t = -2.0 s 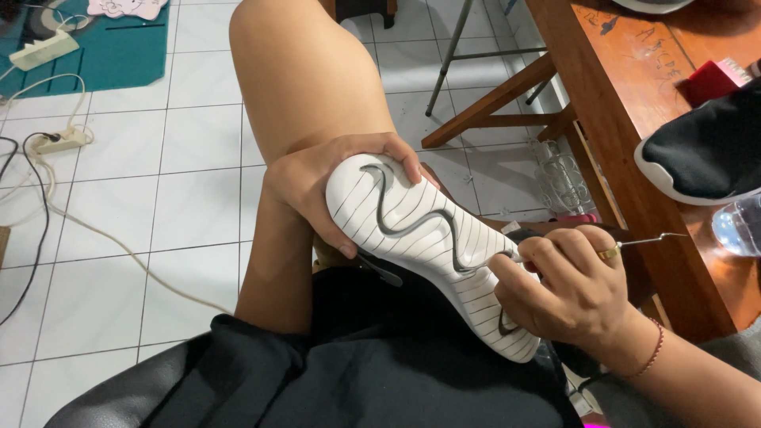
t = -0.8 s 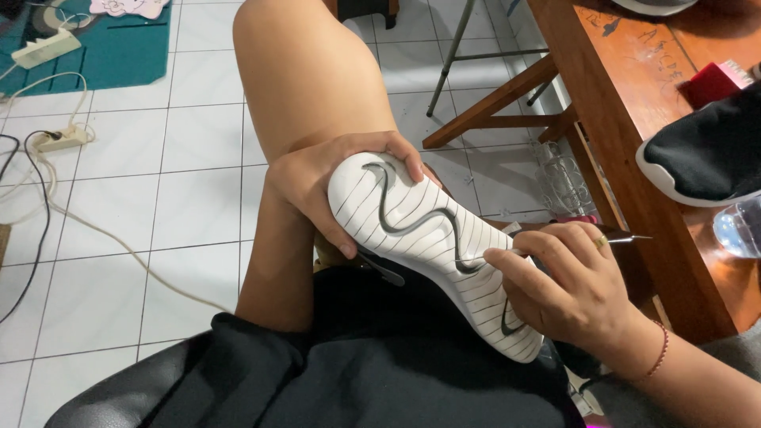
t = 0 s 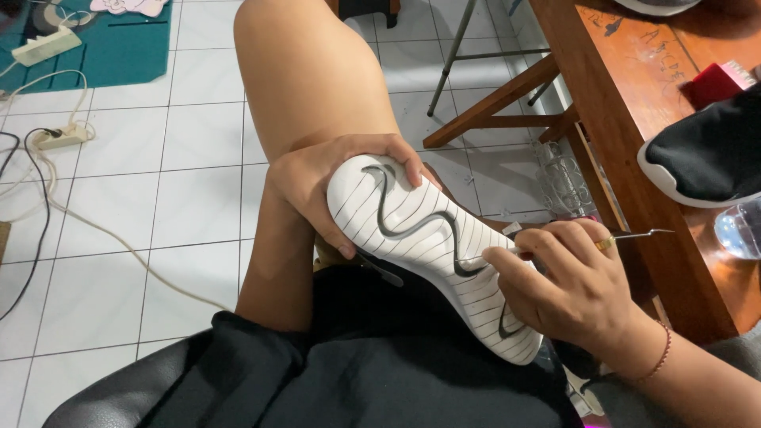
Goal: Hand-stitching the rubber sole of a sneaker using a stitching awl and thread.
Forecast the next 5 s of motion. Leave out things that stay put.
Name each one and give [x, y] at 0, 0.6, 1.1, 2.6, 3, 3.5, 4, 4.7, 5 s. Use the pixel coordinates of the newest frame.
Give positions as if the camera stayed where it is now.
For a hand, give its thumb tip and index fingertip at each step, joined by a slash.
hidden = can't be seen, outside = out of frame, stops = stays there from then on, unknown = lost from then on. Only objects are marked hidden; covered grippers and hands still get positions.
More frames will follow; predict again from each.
thin metal hooked awl: [566, 246] [548, 252] [558, 253] [542, 253] [563, 248] [557, 251] [552, 248] stops
right hand: [510, 259]/[490, 252] [501, 266]/[483, 259] [508, 267]/[490, 259] [497, 270]/[479, 260] [508, 264]/[492, 255] [510, 267]/[493, 255] [508, 262]/[493, 254] stops

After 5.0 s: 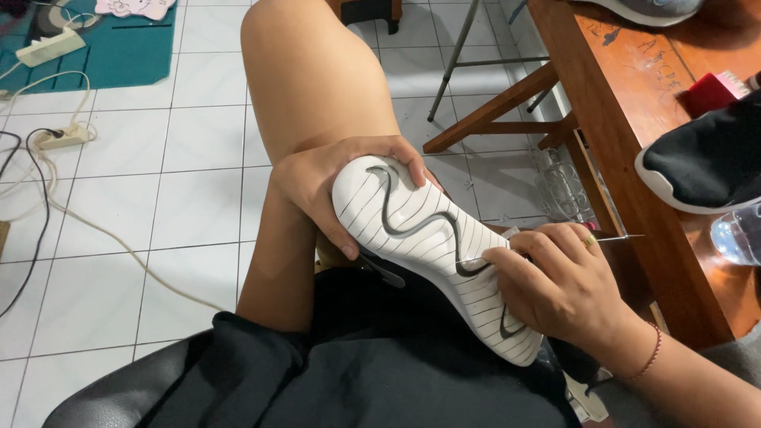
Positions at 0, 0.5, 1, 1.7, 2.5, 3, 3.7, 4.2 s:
thin metal hooked awl: [548, 248] [528, 249] [538, 254] [562, 245] [557, 239] [550, 245] [559, 250] [560, 230]
left hand: [349, 261]/[419, 188] [347, 262]/[420, 188] [347, 262]/[415, 191] [347, 237]/[404, 176] [346, 263]/[417, 189] stops
right hand: [505, 264]/[491, 253] [495, 259]/[475, 251] [497, 264]/[471, 258] [523, 248]/[502, 247] [502, 265]/[492, 247] [493, 268]/[495, 260] [532, 241]/[545, 254] [532, 233]/[532, 224]

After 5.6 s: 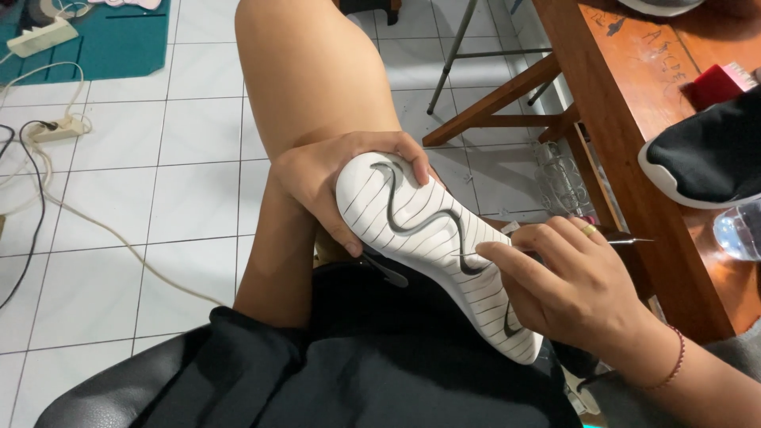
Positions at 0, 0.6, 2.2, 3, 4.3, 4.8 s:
black sneaker with white wavy-grooved sole: [435, 256] [436, 256] [437, 257] [434, 258] [433, 227] [438, 254]
thin metal hooked awl: [553, 247] [534, 246] [566, 238] [559, 253] [524, 236] [519, 253]
left hand: [351, 259]/[420, 184] [351, 260]/[422, 185] [352, 258]/[420, 184] [349, 260]/[419, 189] [466, 257]/[469, 253] [482, 234]/[494, 219]
right hand: [508, 257]/[485, 246] [496, 260]/[465, 251] [511, 248]/[494, 241] [505, 267]/[490, 262] stops

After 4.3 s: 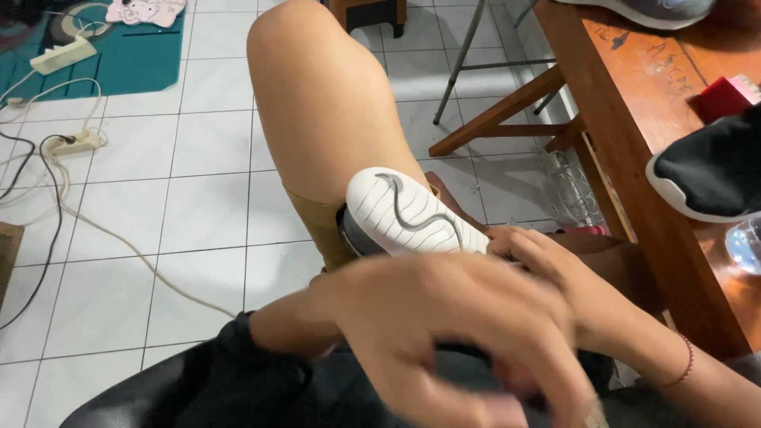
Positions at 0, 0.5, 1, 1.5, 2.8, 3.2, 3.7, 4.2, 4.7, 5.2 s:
black sneaker with white wavy-grooved sole: [438, 241] [443, 268] [443, 267] [451, 265] [451, 263] [451, 265] [450, 265] [453, 268] [455, 268] [498, 202]
thin metal hooked awl: [529, 251] [524, 268] [524, 268] [534, 264] [557, 249] [549, 258] [529, 257] [562, 241] [521, 262] [567, 212]
left hand: [466, 276]/[469, 272] [482, 253]/[494, 238] [500, 291]/[528, 263] [433, 297]/[442, 216] [432, 289]/[443, 221] [432, 288]/[443, 222] [432, 290]/[443, 223] [436, 292]/[446, 227] [439, 294]/[449, 223] [499, 168]/[395, 63]
right hand: [500, 268]/[493, 272] [501, 270]/[492, 274] [501, 270]/[494, 273] [494, 274]/[488, 267] [511, 267]/[495, 258] [510, 269]/[489, 257] [503, 263]/[474, 257] [518, 255]/[494, 249] [485, 347]/[498, 245] [546, 249]/[552, 199]

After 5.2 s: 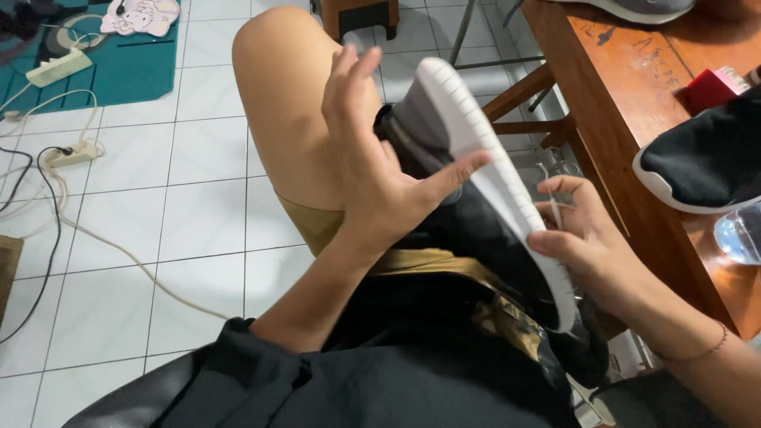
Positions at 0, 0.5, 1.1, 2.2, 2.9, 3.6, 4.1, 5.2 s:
black sneaker with white wavy-grooved sole: [485, 196] [518, 157] [548, 69] [493, 194] [500, 206] [370, 281] [376, 284] [374, 287]
thin metal hooked awl: [554, 204] [566, 217] [514, 252] [584, 234] [618, 229] [492, 230] [483, 262] [471, 280]
left hand: [483, 162]/[376, 62] [529, 156]/[530, 149] [545, 86]/[566, 20] [471, 212]/[494, 189] [468, 188]/[461, 191] [370, 247]/[398, 266] [381, 247]/[405, 270] [384, 250]/[411, 268]
right hand: [535, 241]/[541, 192] [549, 193]/[542, 184] [486, 274]/[490, 248] [535, 240]/[520, 224] [583, 227]/[545, 196] [479, 244]/[455, 214] [477, 268]/[456, 240] [484, 298]/[451, 255]

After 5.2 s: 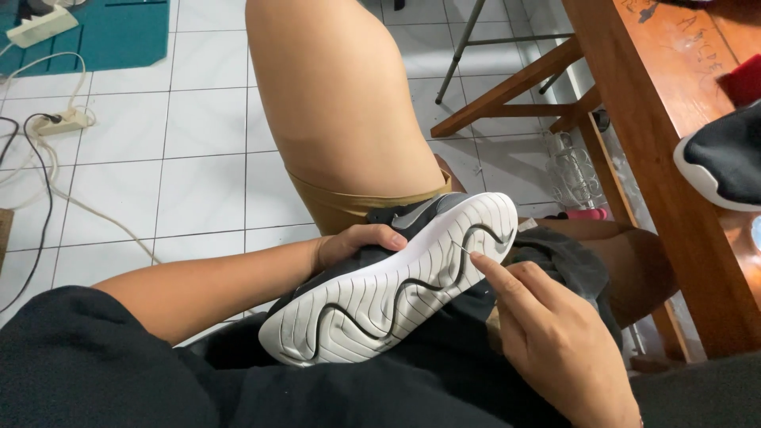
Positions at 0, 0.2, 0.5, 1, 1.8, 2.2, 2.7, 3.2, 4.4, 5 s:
thin metal hooked awl: [497, 278] [498, 287] [500, 295] [505, 313] [496, 268] [496, 291] [507, 317] [517, 254] [506, 290] [510, 281]
right hand: [508, 298]/[477, 252] [508, 306]/[480, 261] [504, 315]/[480, 272] [504, 329]/[480, 289] [506, 291]/[478, 248] [501, 308]/[478, 266] [512, 326]/[489, 292] [516, 269]/[496, 235] [510, 301]/[486, 265] [511, 293]/[491, 261]

